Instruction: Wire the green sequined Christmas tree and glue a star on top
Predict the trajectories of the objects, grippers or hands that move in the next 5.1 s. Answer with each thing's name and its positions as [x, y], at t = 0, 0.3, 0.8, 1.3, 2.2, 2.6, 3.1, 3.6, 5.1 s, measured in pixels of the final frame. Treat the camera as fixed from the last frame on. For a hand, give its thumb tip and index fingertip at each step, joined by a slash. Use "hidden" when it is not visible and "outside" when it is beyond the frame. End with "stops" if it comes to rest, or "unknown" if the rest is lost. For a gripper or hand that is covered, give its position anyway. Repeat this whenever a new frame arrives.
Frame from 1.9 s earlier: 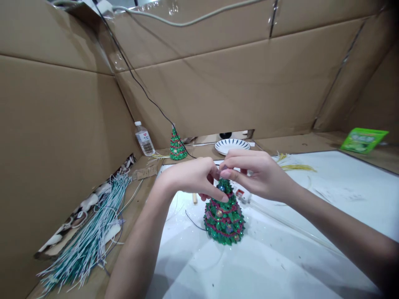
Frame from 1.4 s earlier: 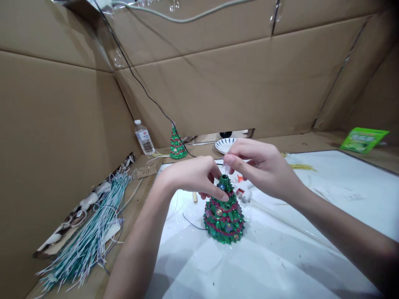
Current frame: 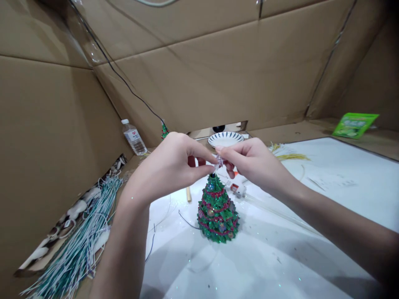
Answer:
clear plastic star topper: [219, 161] [219, 161] [221, 161] [221, 158] [223, 153] [224, 151] [227, 151] [223, 158] hidden
left hand: [211, 166]/[220, 170] [213, 167]/[219, 170] [212, 168]/[216, 174] [215, 161]/[219, 168] [215, 164]/[211, 170] [188, 161]/[188, 169] [169, 185]/[175, 177] [220, 165]/[221, 163] [216, 165]/[215, 180]
right hand: [216, 148]/[228, 175] [217, 149]/[232, 177] [217, 149]/[233, 176] [219, 149]/[231, 173] [213, 149]/[230, 169] [223, 137]/[231, 160] [223, 137]/[229, 162] [220, 142]/[242, 163] [217, 151]/[229, 169]

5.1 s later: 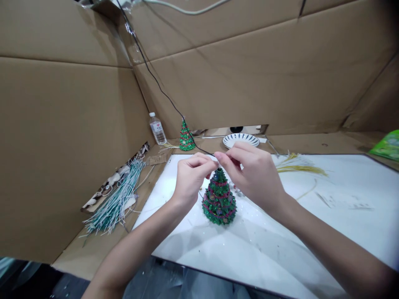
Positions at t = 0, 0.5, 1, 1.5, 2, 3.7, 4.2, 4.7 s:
white hot glue gun: [238, 191] [238, 191] [238, 191] [238, 191] [238, 191] [290, 169] [275, 172] [274, 172]
left hand: [218, 165]/[214, 175] [217, 163]/[219, 168] [218, 166]/[219, 171] [215, 169]/[217, 171] [194, 162]/[193, 153] [223, 151]/[224, 153] [221, 151]/[227, 151] [222, 151]/[228, 154]
right hand: [219, 155]/[228, 169] [223, 150]/[230, 168] [224, 149]/[234, 165] [225, 149]/[235, 165] [221, 150]/[225, 164] [266, 174]/[276, 188] [249, 177]/[260, 191] [249, 179]/[260, 192]

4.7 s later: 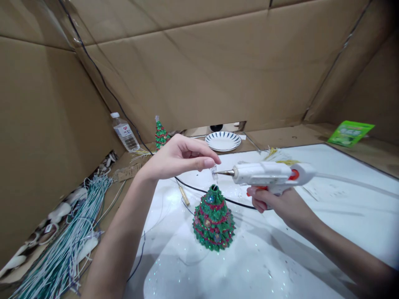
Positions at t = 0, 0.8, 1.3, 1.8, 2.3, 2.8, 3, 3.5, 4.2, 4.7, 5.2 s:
left hand: [216, 163]/[224, 165] [218, 165]/[219, 168] [220, 165]/[217, 170] [219, 166]/[218, 170] [219, 166]/[219, 168] [218, 168]/[220, 169] [217, 168]/[220, 170] [216, 168]/[222, 168] [214, 169]/[224, 167] stops

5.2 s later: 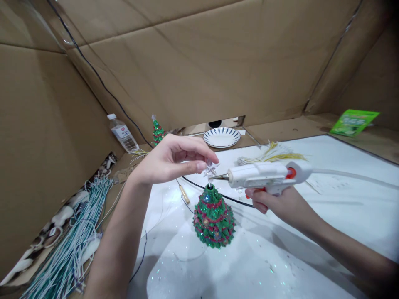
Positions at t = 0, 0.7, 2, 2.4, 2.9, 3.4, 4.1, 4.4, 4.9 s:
clear plastic star topper: [211, 169] [210, 168] [207, 176] [207, 177] [206, 173] stops
left hand: [209, 169]/[220, 164] [209, 170]/[217, 165] [213, 176]/[211, 170] [210, 179]/[209, 173] [207, 179]/[209, 172] [207, 179]/[215, 170] [204, 178]/[214, 170] [203, 178]/[215, 168] [203, 176]/[213, 166]
right hand: [246, 191]/[261, 203] [248, 194]/[255, 201] [246, 195]/[255, 202] [246, 195]/[255, 202] [245, 193]/[258, 204] [244, 193]/[259, 205] [248, 197]/[253, 202] [248, 196]/[254, 201] [246, 193]/[257, 203]

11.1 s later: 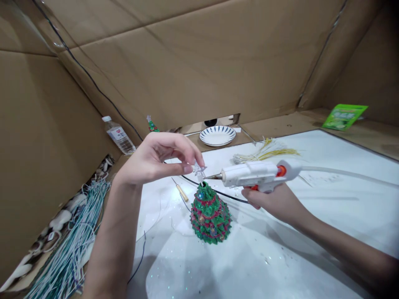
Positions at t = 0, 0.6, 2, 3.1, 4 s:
white hot glue gun: [257, 174] [256, 174] [257, 175] [255, 179] [291, 176]
left hand: [193, 171]/[192, 169] [201, 173]/[199, 164] [196, 174]/[201, 166] [189, 175]/[200, 170] [192, 170]/[201, 166]
right hand: [245, 191]/[256, 198] [244, 192]/[256, 200] [244, 192]/[257, 202] [243, 194]/[254, 199] [269, 181]/[272, 176]

